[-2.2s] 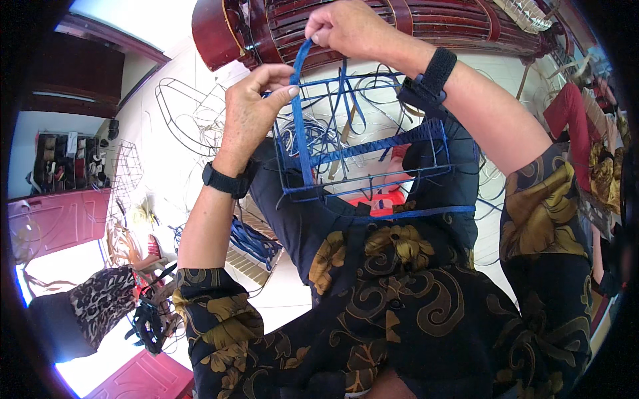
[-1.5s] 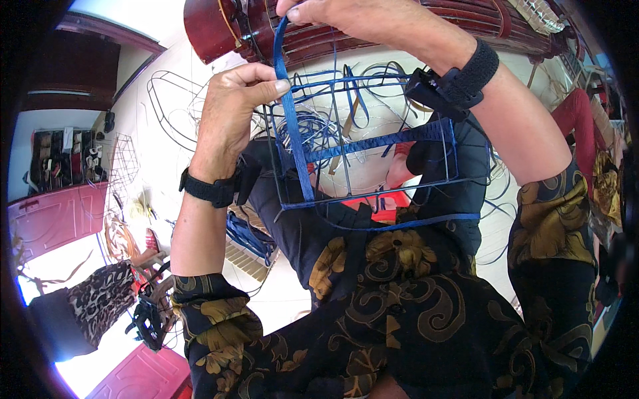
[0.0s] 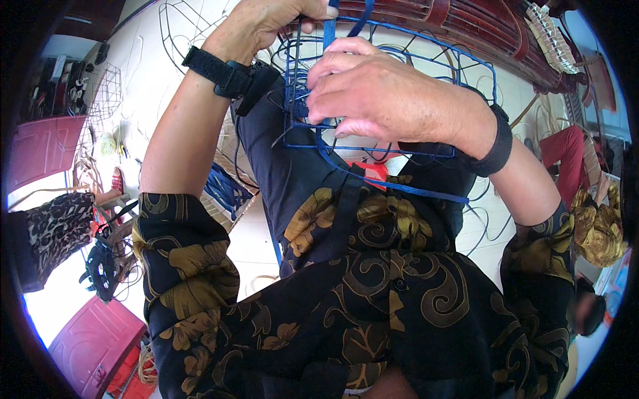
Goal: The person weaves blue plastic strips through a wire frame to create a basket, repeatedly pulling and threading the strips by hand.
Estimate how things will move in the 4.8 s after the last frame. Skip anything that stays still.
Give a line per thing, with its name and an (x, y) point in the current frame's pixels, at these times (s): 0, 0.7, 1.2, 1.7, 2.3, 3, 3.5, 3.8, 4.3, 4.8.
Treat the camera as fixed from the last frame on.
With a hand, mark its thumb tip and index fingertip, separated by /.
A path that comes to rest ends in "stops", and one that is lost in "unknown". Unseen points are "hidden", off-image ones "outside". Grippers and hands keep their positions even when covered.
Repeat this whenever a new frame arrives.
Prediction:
long blue plastic strip: (329, 35) (333, 29) (335, 30) (328, 20) (327, 48) stops
left hand: (332, 13)/(325, 13) (333, 17)/(324, 12) (329, 17)/(325, 15) (321, 10)/(317, 9) (331, 8)/(328, 10) (335, 9)/(333, 9) (331, 7)/(331, 7) (334, 9)/(329, 12) (334, 6)/(331, 11) (322, 5)/(324, 3)
right hand: (336, 130)/(319, 119) (328, 112)/(329, 105) (328, 114)/(342, 112) (321, 108)/(329, 110) (403, 63)/(397, 60) (376, 117)/(381, 117) (377, 118)/(382, 119) (383, 125)/(385, 123) (381, 123)/(386, 123) (384, 112)/(385, 109)

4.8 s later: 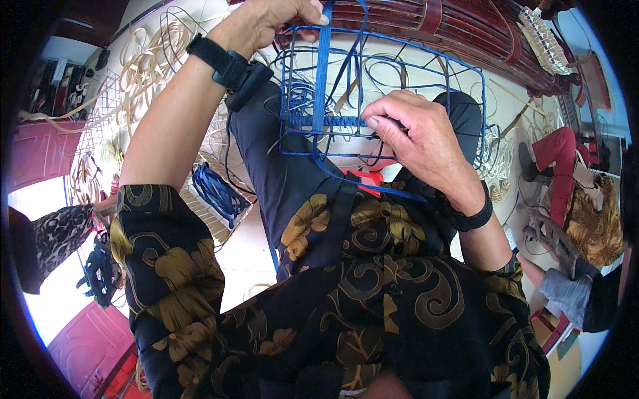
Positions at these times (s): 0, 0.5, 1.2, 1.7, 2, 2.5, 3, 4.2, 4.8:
blue wire basket frame: (377, 98) (380, 99) (381, 99) (383, 103) (382, 102) (382, 102) (381, 101) (368, 100) (364, 96)
long blue plastic strip: (323, 60) (343, 55) (369, 80) (349, 76) (353, 76) (366, 80) (370, 88) (340, 69) (345, 53)
left hand: (315, 18)/(316, 17) (353, 9)/outside (301, 143)/(304, 128) (300, 143)/(313, 130) (307, 145)/(322, 132) (307, 138)/(314, 131) (309, 139)/(312, 131) (280, 65)/(288, 39) (344, 24)/(340, 23)
right hand: (371, 120)/(374, 118) (320, 113)/(334, 104) (346, 106)/(346, 100) (337, 114)/(342, 102) (339, 111)/(342, 102) (341, 105)/(342, 99) (335, 122)/(339, 120) (348, 16)/(353, 18) (349, 9)/(351, 9)

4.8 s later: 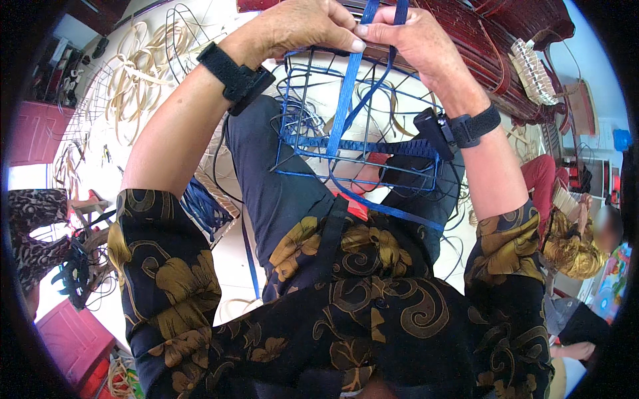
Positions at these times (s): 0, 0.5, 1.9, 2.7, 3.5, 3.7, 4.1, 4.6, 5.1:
long blue plastic strip: (350, 78) (348, 79) (331, 78) (326, 75) (325, 80) (325, 80) (324, 82) (324, 81) (328, 88)
left hand: (355, 50)/(350, 47) (353, 49)/(350, 50) (328, 50)/(331, 53) (317, 46)/(322, 50) (330, 51)/(328, 55) (327, 47)/(327, 50) stops
right hand: (361, 34)/(363, 35) (354, 32)/(364, 40) (336, 33)/(345, 38) (326, 33)/(338, 35) (327, 38)/(338, 42) (327, 36)/(334, 38) (326, 42)/(336, 47) (328, 40)/(334, 43) (386, 43)/(384, 20)

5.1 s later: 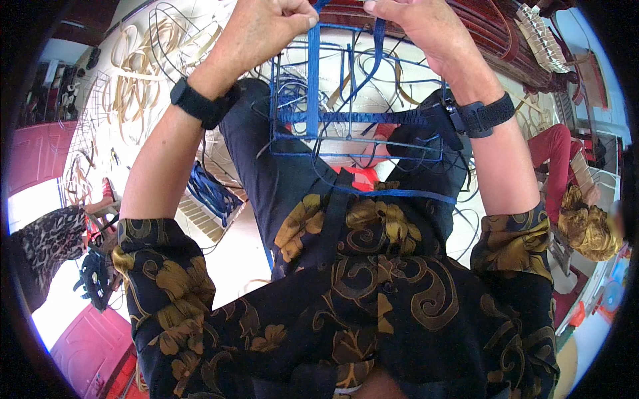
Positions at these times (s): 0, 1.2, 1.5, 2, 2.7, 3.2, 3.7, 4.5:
left hand: (310, 18)/(307, 21) (315, 29)/(308, 36) (318, 30)/(307, 40) (317, 30)/(306, 42) (318, 26)/(308, 33) (312, 25)/(303, 24) (305, 20)/(307, 14) (291, 16)/(310, 22)
right hand: (370, 7)/outside (339, 88)/(330, 77) (334, 77)/(306, 55) (330, 85)/(322, 49) (421, 5)/outside outside (322, 38)/(322, 18) (319, 30)/(315, 18)

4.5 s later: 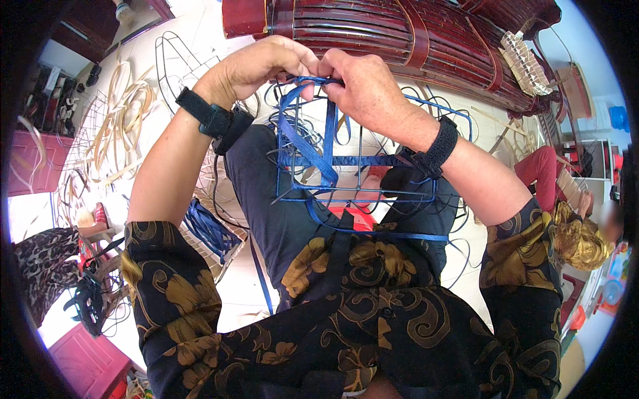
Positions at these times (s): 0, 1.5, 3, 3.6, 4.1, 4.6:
long blue plastic strip: (329, 120) (325, 110) (322, 112) (321, 108) (323, 107) (324, 103)
left hand: (304, 69)/(320, 75) (326, 67)/(321, 72) (325, 50)/(331, 39) (300, 42)/(298, 32) (309, 28)/(314, 23) (321, 63)/(324, 72)
right hand: (328, 83)/(325, 71) (336, 87)/(340, 57) (327, 74)/(328, 76) (319, 61)/(324, 72) (322, 47)/(317, 55) (327, 42)/(325, 49)

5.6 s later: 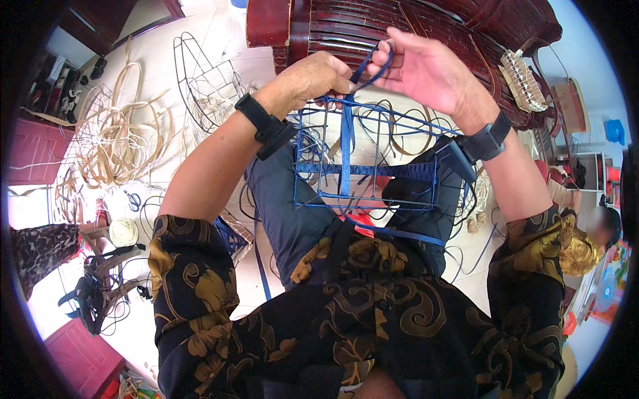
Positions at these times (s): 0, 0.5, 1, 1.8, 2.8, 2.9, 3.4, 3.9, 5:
long blue plastic strip: (347, 125) (344, 126) (340, 124) (339, 123) (339, 105) (338, 102) (337, 102) (333, 120) (312, 117)
left hand: (357, 87)/(345, 92) (350, 83)/(346, 91) (339, 83)/(342, 88) (339, 85)/(339, 92) (339, 88)/(336, 95) (338, 88)/(337, 95) (339, 86)/(336, 94) (335, 86)/(335, 92) (315, 90)/(312, 98)
right hand: (390, 32)/(380, 46) (368, 35)/(346, 30) (348, 23)/(325, 10) (362, 49)/(356, 58) (352, 80)/(358, 86) (355, 63)/(358, 73) outside (370, 29)/(369, 42) unknown

